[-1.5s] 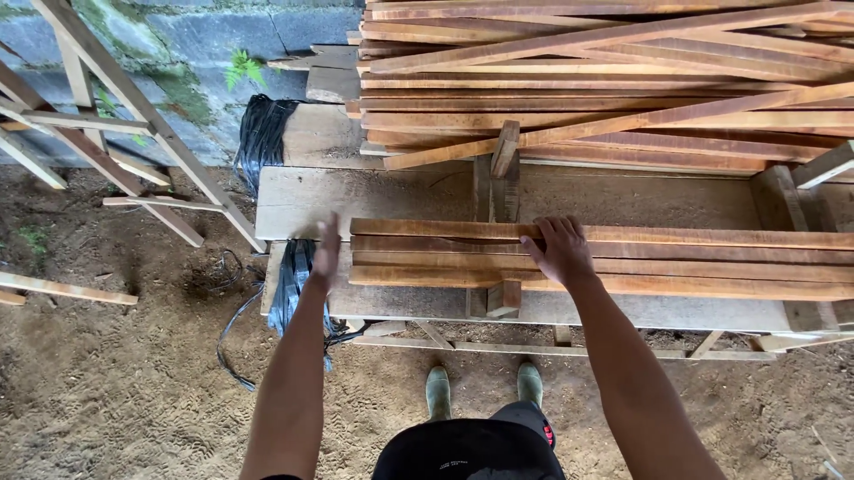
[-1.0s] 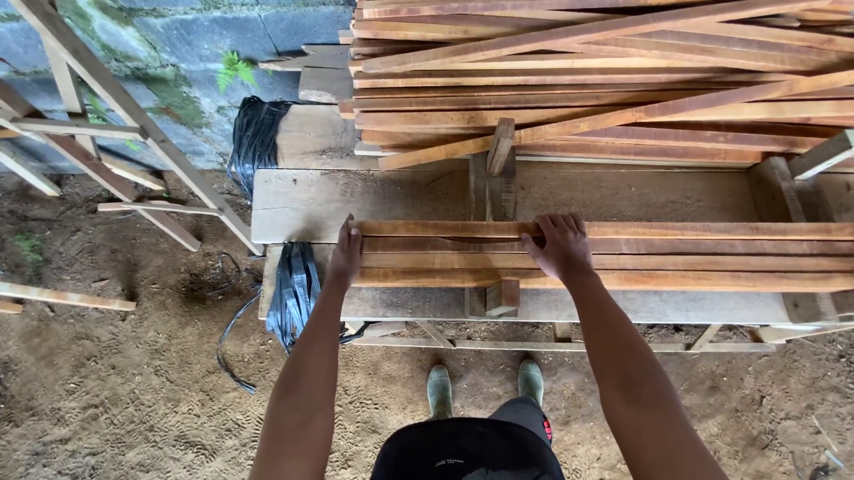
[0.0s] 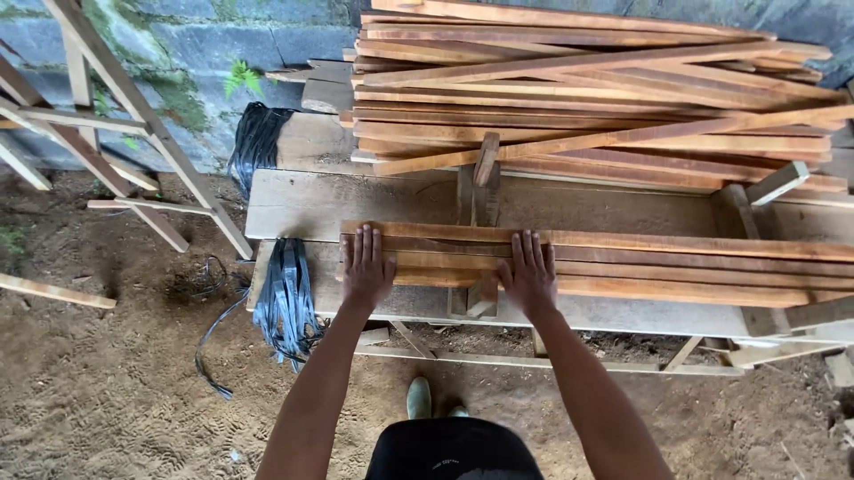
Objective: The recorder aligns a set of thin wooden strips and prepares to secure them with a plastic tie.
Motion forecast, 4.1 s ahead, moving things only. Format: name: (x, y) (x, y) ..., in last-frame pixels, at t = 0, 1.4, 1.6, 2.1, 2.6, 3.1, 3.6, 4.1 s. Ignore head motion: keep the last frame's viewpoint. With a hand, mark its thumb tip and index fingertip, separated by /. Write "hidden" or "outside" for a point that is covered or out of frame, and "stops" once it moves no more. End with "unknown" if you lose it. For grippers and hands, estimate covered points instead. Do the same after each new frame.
bundle of thin wooden strips: (598, 264) (568, 256) (609, 253) stops
black plastic tie strip: hidden hidden hidden hidden (285, 249) (369, 241) (423, 271) (453, 223)
left hand: (392, 260)/(376, 232) (385, 287)/(383, 263) (307, 259)/(310, 258) (289, 265)/(290, 266) (288, 253)/(294, 254) (366, 260)/(371, 262) (444, 293)/(445, 288) (435, 215)/(444, 216)
right hand: (500, 264)/(516, 236) (444, 256)/(465, 252) (450, 257)/(466, 256) (454, 256)/(465, 258) (456, 253)/(466, 254) (446, 255)/(453, 264) (462, 277)/(456, 268) (516, 263)/(511, 253)

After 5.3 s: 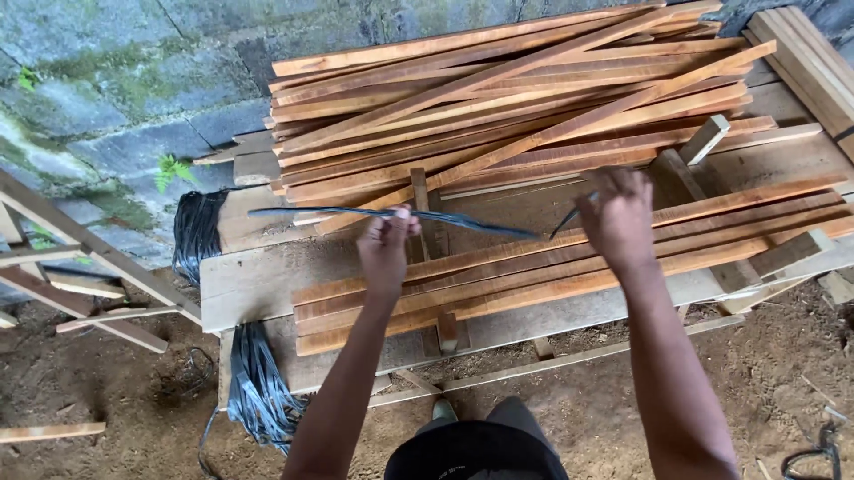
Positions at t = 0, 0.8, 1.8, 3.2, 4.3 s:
black plastic tie strip: (434, 216) (552, 204) (620, 154) (525, 224) (538, 257)
left hand: (401, 209)/(405, 206) (500, 201)/(499, 197) (506, 200)/(508, 200) (520, 306)/(510, 308) (512, 336)/(511, 345)
right hand: (572, 199)/(580, 181) (553, 209)/(548, 204) (632, 146)/(626, 146) (530, 222)/(525, 228) (545, 283)/(544, 260)

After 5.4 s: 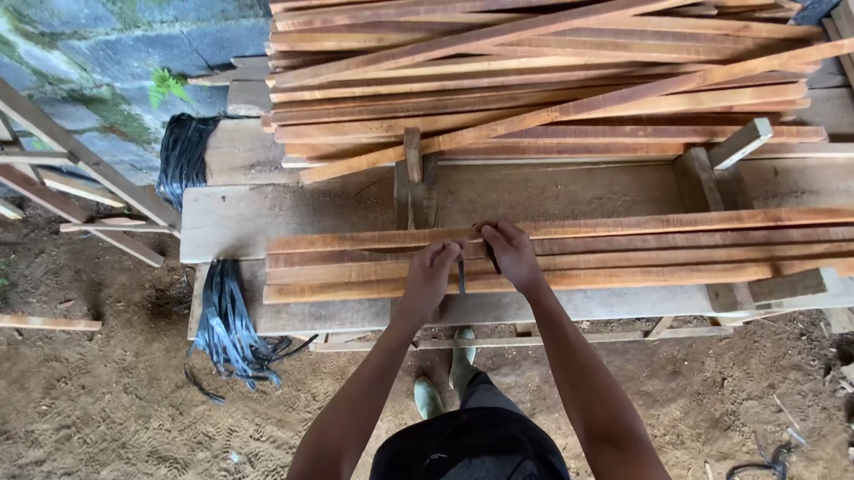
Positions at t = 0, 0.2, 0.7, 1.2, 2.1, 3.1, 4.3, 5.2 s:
black plastic tie strip: (462, 269) (461, 253) (465, 250) (461, 258) (459, 258) (460, 236) (465, 235) (464, 244)
left hand: (455, 243)/(464, 256) (455, 214)/(463, 226) (453, 205)/(468, 208) (462, 214)/(468, 215) (467, 222)/(465, 216) (472, 220)/(467, 223) (458, 202)/(448, 195) (456, 214)/(453, 207)
right hand: (488, 227)/(477, 227) (488, 204)/(472, 199) (479, 197)/(476, 197) (476, 203)/(473, 201) (472, 208)/(469, 209) (475, 209)/(475, 213) (477, 192)/(473, 199) (469, 212)/(469, 207)

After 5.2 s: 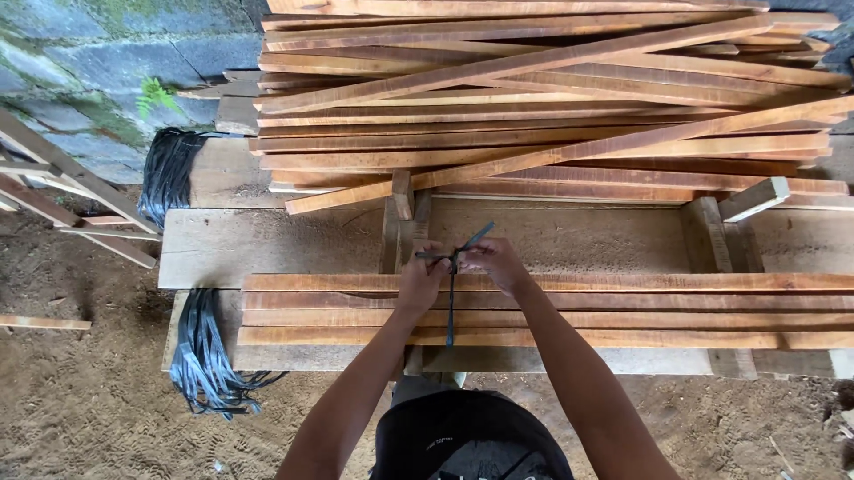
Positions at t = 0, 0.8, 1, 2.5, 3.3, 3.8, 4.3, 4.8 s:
left hand: (444, 261)/(441, 251) (443, 263)/(445, 271) (444, 260)/(446, 263) (440, 263)/(442, 267) (444, 258)/(448, 261) (438, 265)/(443, 275) (440, 268)/(446, 274) (441, 306)/(453, 306)

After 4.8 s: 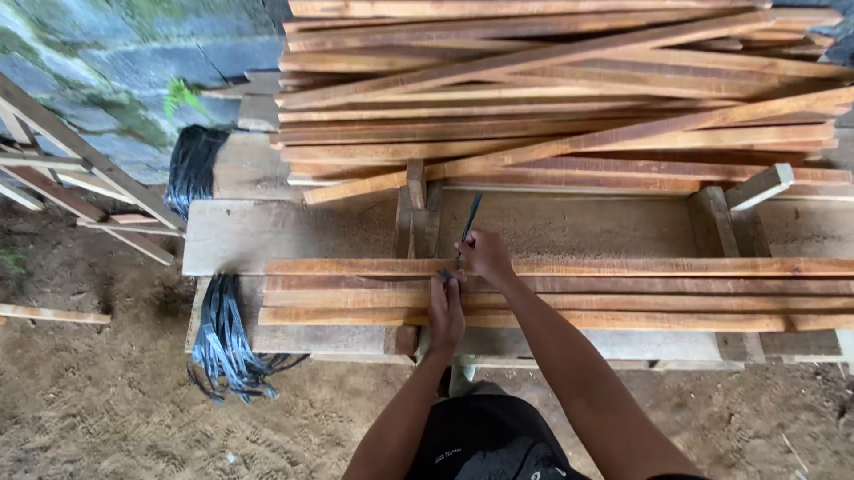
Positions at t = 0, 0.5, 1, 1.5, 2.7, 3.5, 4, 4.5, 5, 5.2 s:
left hand: (450, 282)/(461, 283) (447, 284)/(456, 289) (442, 284)/(449, 289) (442, 284)/(445, 269) (436, 270)/(446, 262) (437, 277)/(453, 284) (444, 270)/(438, 263) (445, 275)/(458, 276) (446, 272)/(453, 271) (449, 269)/(443, 260)
right hand: (462, 248)/(468, 252) (457, 248)/(466, 248) (453, 247)/(461, 249) (449, 243)/(457, 242) (453, 207)/(452, 218) (450, 219)/(451, 232) (456, 212)/(456, 226) (455, 216)/(455, 234) (457, 210)/(458, 225) (458, 207)/(460, 220)

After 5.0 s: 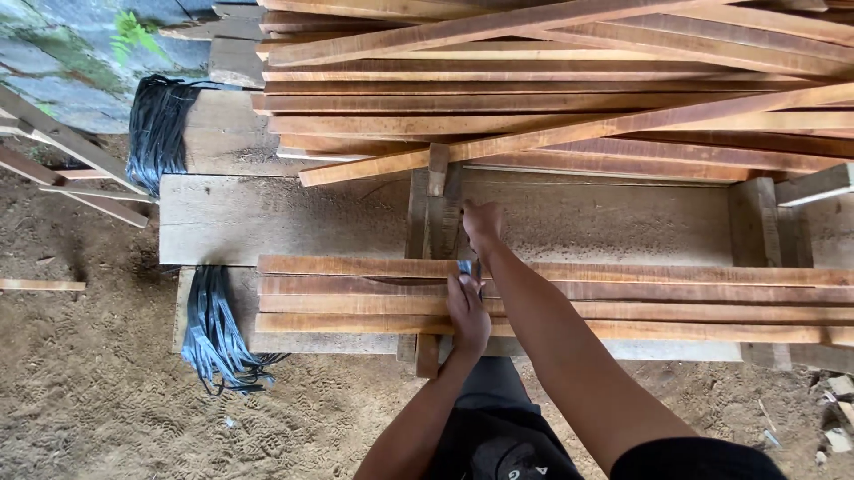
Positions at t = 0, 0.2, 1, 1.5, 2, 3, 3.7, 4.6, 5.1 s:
black plastic tie strip: (471, 267) (470, 263) (478, 275) (468, 256) (483, 279) (476, 279) (467, 252) (479, 279) (484, 273)
left hand: (467, 281)/(473, 278) (468, 275)/(460, 261) (473, 284)/(487, 286) (471, 277)/(456, 261) (480, 295)/(493, 293) (471, 293)/(480, 288) (463, 269)/(471, 270) (472, 291)/(476, 278) (478, 288)/(479, 270)

